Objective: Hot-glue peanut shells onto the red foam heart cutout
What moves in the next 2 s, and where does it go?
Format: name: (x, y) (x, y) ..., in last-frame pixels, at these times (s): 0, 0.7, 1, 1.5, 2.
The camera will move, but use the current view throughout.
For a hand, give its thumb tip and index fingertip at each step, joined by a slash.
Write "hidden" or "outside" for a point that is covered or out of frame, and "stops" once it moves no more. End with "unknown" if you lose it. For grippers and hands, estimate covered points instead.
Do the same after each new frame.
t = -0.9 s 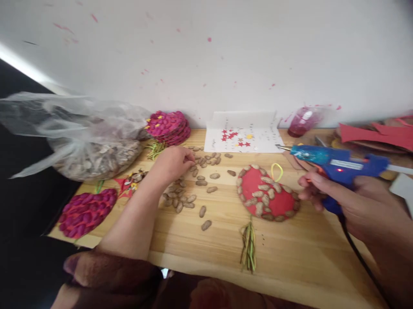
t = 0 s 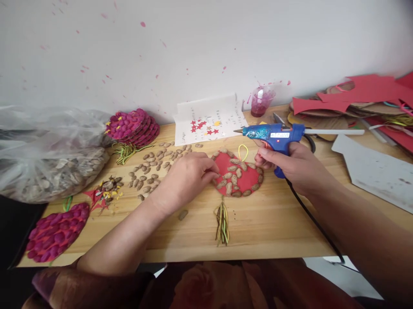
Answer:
peanut shell: (216, 178) (216, 179) (217, 176) (219, 178) (210, 168)
left hand: (215, 172)/(217, 177) (216, 174)/(216, 179) (219, 173)/(217, 178) (220, 173)/(221, 179) (207, 165)/(207, 169)

